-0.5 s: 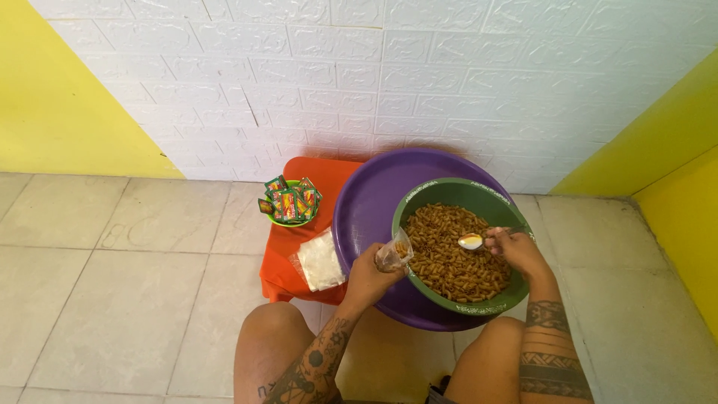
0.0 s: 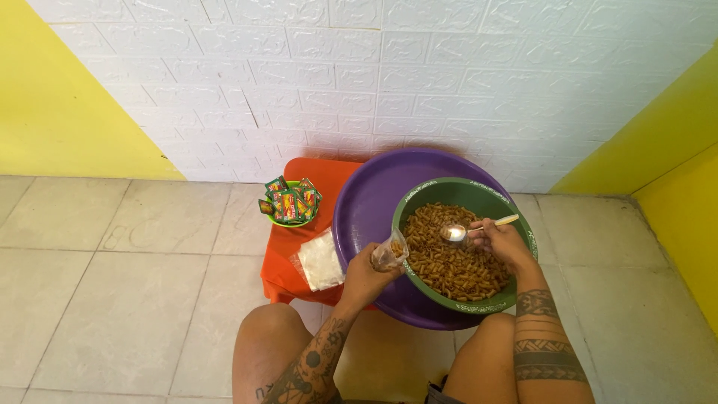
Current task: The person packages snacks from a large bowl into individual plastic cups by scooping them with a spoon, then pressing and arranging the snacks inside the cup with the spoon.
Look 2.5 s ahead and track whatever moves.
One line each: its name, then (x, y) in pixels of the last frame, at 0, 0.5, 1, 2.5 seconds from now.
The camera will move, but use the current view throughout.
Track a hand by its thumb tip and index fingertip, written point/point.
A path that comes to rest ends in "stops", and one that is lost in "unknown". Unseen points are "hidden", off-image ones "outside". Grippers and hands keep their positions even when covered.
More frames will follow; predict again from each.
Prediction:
metal spoon: (478, 229) (492, 217) (500, 214) (413, 252)
right hand: (487, 218)/(473, 226) (506, 206)/(481, 212) (515, 203)/(488, 212) (419, 240)/(409, 250)

